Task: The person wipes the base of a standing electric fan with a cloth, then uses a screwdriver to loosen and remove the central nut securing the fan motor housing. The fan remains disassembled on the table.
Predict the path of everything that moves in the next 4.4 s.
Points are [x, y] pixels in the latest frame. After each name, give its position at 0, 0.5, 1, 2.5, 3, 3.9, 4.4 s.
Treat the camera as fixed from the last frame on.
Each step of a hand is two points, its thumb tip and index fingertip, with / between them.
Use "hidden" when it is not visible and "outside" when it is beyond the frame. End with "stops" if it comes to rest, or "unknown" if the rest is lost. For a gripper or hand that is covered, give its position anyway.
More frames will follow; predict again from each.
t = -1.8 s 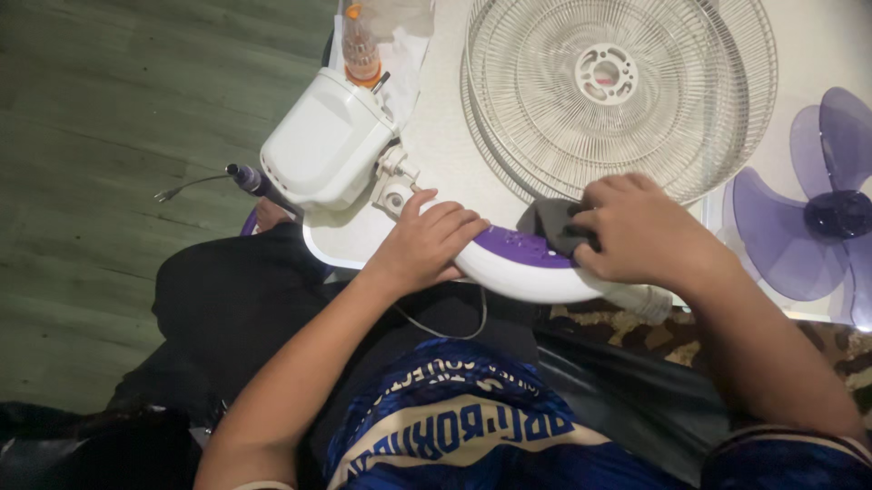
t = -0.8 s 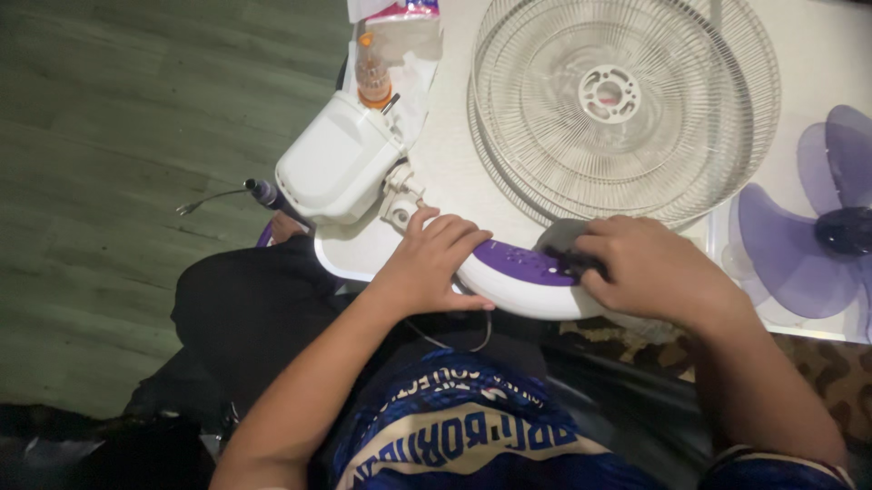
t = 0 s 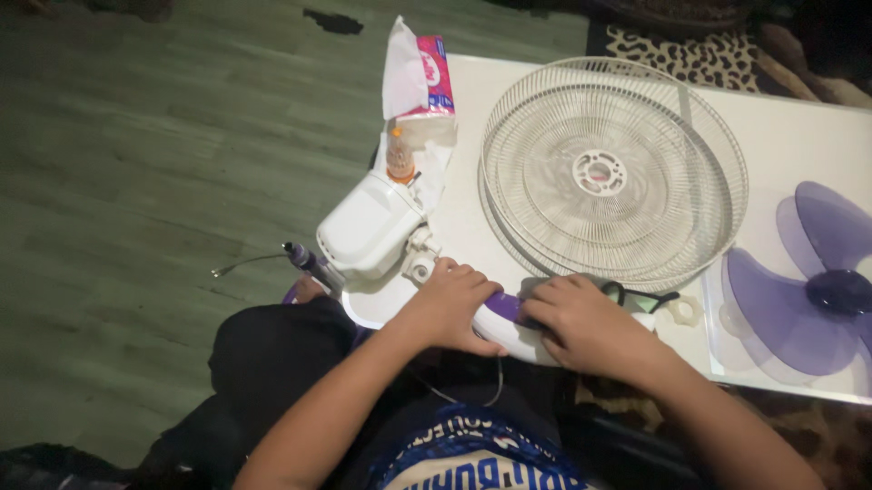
gray cloth: [531, 297] [531, 266] [508, 272] [148, 34] outside outside outside
white fan motor and neck assembly: [425, 267] [424, 273] [379, 307] stops
left hand: [499, 357]/[495, 293] [507, 344]/[500, 280] [433, 265]/[421, 228] outside outside outside outside
right hand: [546, 341]/[529, 317] [553, 313]/[537, 292] [520, 304]/[507, 289] [198, 99]/outside [194, 13]/outside [82, 92]/outside [112, 59]/outside

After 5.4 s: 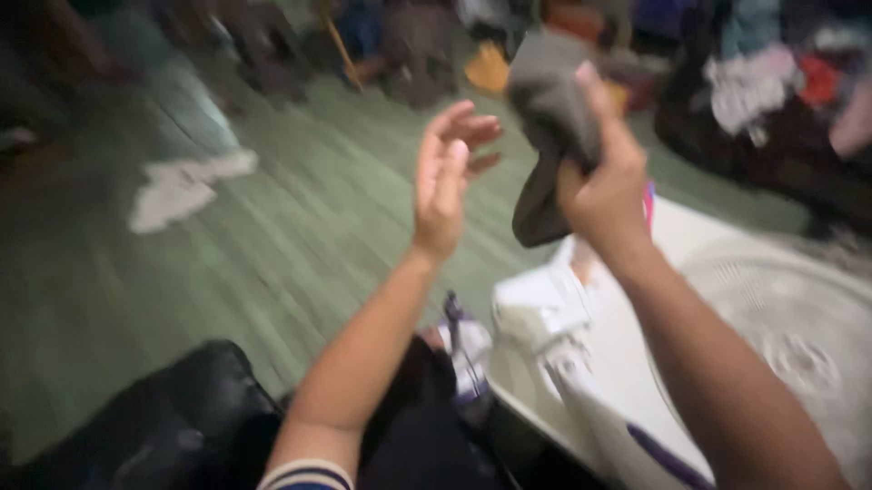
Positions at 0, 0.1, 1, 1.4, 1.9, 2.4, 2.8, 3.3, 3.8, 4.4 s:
gray cloth: [552, 133] [589, 167] [636, 407] [617, 401] [593, 398] [547, 397] [537, 390] [546, 313] [568, 289] [597, 289]
white fan motor and neck assembly: [575, 394] [575, 394] [575, 394] [615, 415] [611, 426] [557, 384] [511, 357] [451, 272] [466, 264] [575, 259]
left hand: [455, 148]/[465, 115] [478, 189]/[485, 167] [576, 396]/[573, 421] [598, 406]/[608, 418] [582, 415]/[585, 403] [543, 396]/[573, 392] [504, 378]/[535, 368] [484, 299]/[469, 266] [490, 297]/[453, 253] [564, 305]/[532, 257]
right hand: [577, 156]/[580, 78] [609, 179]/[611, 120] [670, 426]/[644, 361] [623, 432]/[621, 380] [614, 458]/[606, 386] [575, 479]/[555, 392] outside/[546, 385] [564, 394]/[560, 307] [511, 398]/[590, 300] [551, 388]/[623, 295]

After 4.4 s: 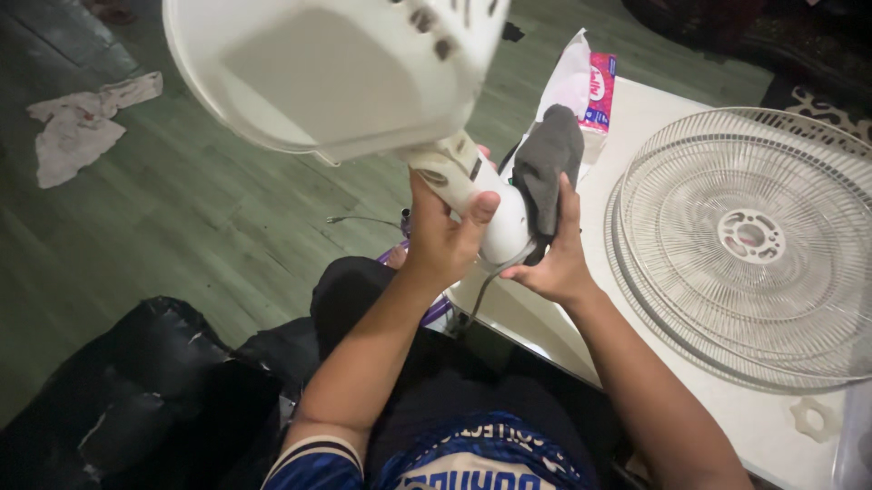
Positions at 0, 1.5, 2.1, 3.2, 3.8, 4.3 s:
gray cloth: [546, 170] [555, 195] [582, 306] [607, 304] stops
white fan motor and neck assembly: [439, 157] [516, 122] [496, 158] [257, 123] [288, 131] [293, 139]
small metal screw: hidden hidden hidden [526, 246] [470, 168] hidden
left hand: [494, 199]/[459, 146] [532, 198]/[537, 139] [550, 206]/[531, 169] [324, 139]/[281, 111] [346, 143]/[299, 117] [349, 142]/[296, 124]
right hand: [498, 282]/[570, 176] [569, 230]/[589, 188] [624, 293]/[629, 255] [526, 251]/[531, 249] [476, 174]/[476, 176] [447, 172]/[446, 169]

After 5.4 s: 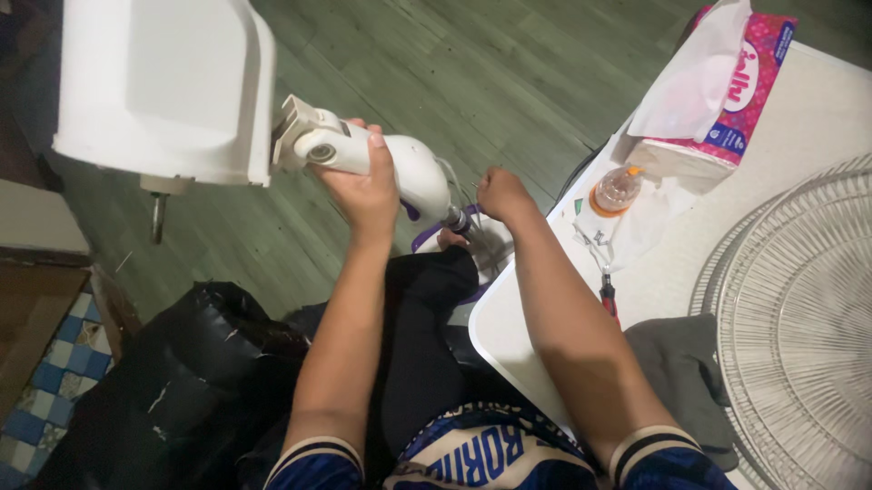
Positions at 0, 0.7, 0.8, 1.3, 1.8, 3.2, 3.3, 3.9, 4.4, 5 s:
white fan motor and neck assembly: [316, 143] [382, 149] [379, 147] [388, 150] [382, 153] [383, 153] [385, 156] [392, 164] [382, 152] [382, 154]
left hand: [378, 140]/[327, 125] [429, 139]/[400, 137] [429, 140]/[402, 139] [443, 155]/[412, 140] [438, 162]/[393, 140] [439, 155]/[391, 142] [440, 156]/[389, 144] [436, 156]/[400, 147] [433, 154]/[413, 138] [434, 158]/[415, 139]
right hand: [485, 182]/[487, 184] [489, 193]/[492, 192] [489, 193]/[491, 191] [471, 212]/[477, 214] [465, 215]/[471, 217] [465, 211]/[466, 212] [467, 211]/[468, 212] [474, 214]/[473, 214] [475, 216]/[474, 217] [461, 204]/[461, 198]

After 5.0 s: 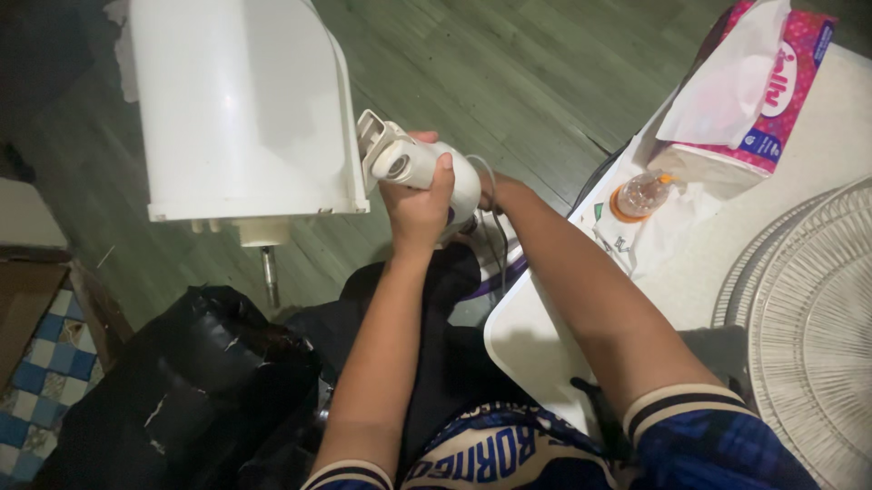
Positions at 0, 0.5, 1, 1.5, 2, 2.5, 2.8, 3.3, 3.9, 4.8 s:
white fan motor and neck assembly: [395, 158] [401, 147] [400, 157] [382, 175] [382, 175] [382, 175] [382, 175] [382, 175] [430, 131] [429, 150]
red and black screwdriver: [637, 293] [637, 293] [637, 293] [637, 293] [641, 262] [630, 207] [642, 206] [648, 212] [658, 223] [655, 219]
left hand: [447, 160]/[427, 140] [457, 170]/[420, 141] [436, 247]/[398, 194] [481, 356]/[477, 314] [416, 466]/[409, 437] outside outside [452, 368]/[448, 334] [482, 200]/[427, 140] [483, 173]/[416, 161]
right hand: [462, 202]/[462, 195] [492, 92]/[481, 124] [487, 192]/[486, 170] [630, 368]/[646, 333] [630, 334]/[645, 298] [615, 258]/[626, 244] [613, 248]/[629, 236] [608, 241]/[628, 235] [626, 246]/[638, 236] [630, 244]/[637, 229]

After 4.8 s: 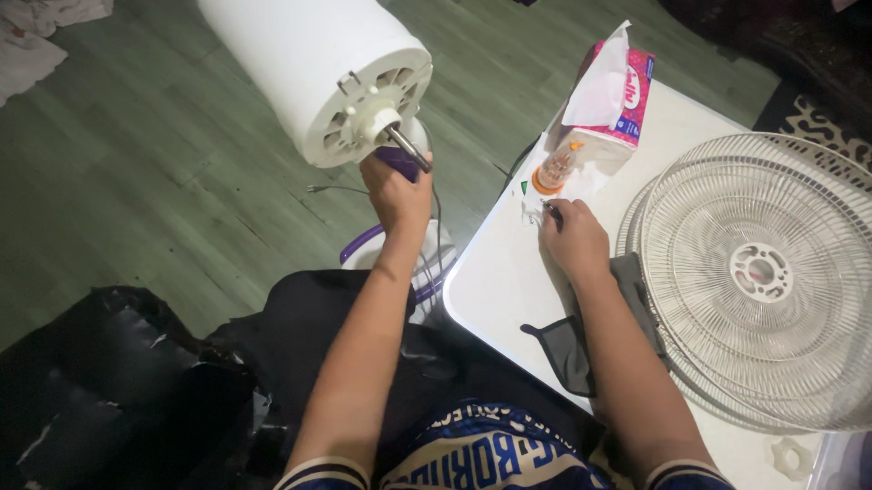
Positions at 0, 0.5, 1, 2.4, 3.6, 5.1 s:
white fan motor and neck assembly: [388, 129] [379, 133] [365, 126] stops
red and black screwdriver: [555, 215] [567, 215] [546, 226] [584, 249] [460, 224] [435, 194]
left hand: [431, 157]/[372, 142] [434, 186]/[369, 149] [466, 223]/[447, 179] [496, 258]/[493, 218] [403, 180]/[424, 175] [397, 169]/[411, 151]
right hand: [548, 217]/[551, 207] [553, 215]/[558, 210] [534, 228]/[545, 224] [548, 242]/[557, 239] [468, 241]/[448, 196] [434, 217]/[434, 202]

